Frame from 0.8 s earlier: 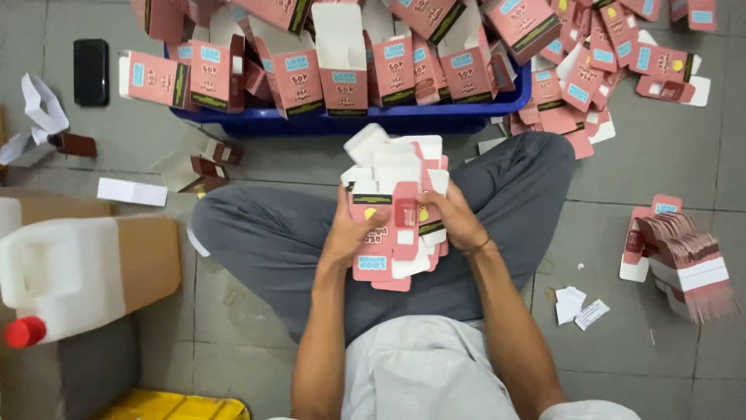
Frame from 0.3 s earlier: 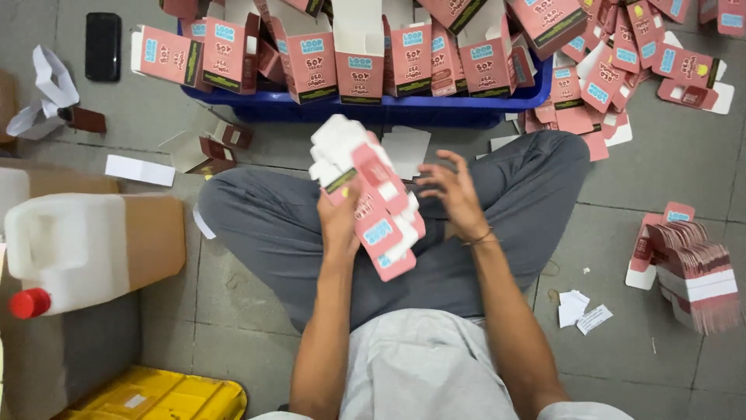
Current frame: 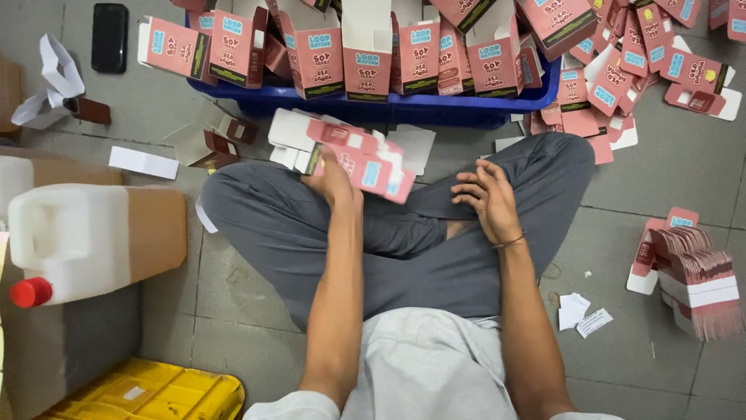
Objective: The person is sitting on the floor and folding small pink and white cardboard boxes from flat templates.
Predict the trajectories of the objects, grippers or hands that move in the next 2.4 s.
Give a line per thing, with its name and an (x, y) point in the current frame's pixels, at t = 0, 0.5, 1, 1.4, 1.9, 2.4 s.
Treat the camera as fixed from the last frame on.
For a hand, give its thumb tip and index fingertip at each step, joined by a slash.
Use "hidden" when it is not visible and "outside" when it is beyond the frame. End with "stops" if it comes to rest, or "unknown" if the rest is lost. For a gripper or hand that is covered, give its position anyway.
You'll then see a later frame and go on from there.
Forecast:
loose bunch of flat pink box templates: (621, 61) (621, 61) (621, 61) (628, 33) (633, 16) outside
left hand: (329, 135)/(312, 153) (348, 157)/(307, 167) (405, 174)/(392, 156) (409, 185)/(400, 169) (410, 189)/(397, 171) (416, 183)/(402, 168)
right hand: (481, 170)/(479, 161) (545, 172)/(547, 165) (663, 102)/(645, 120) (628, 84)/(618, 111) (618, 85)/(615, 97) (695, 90)/(700, 87)

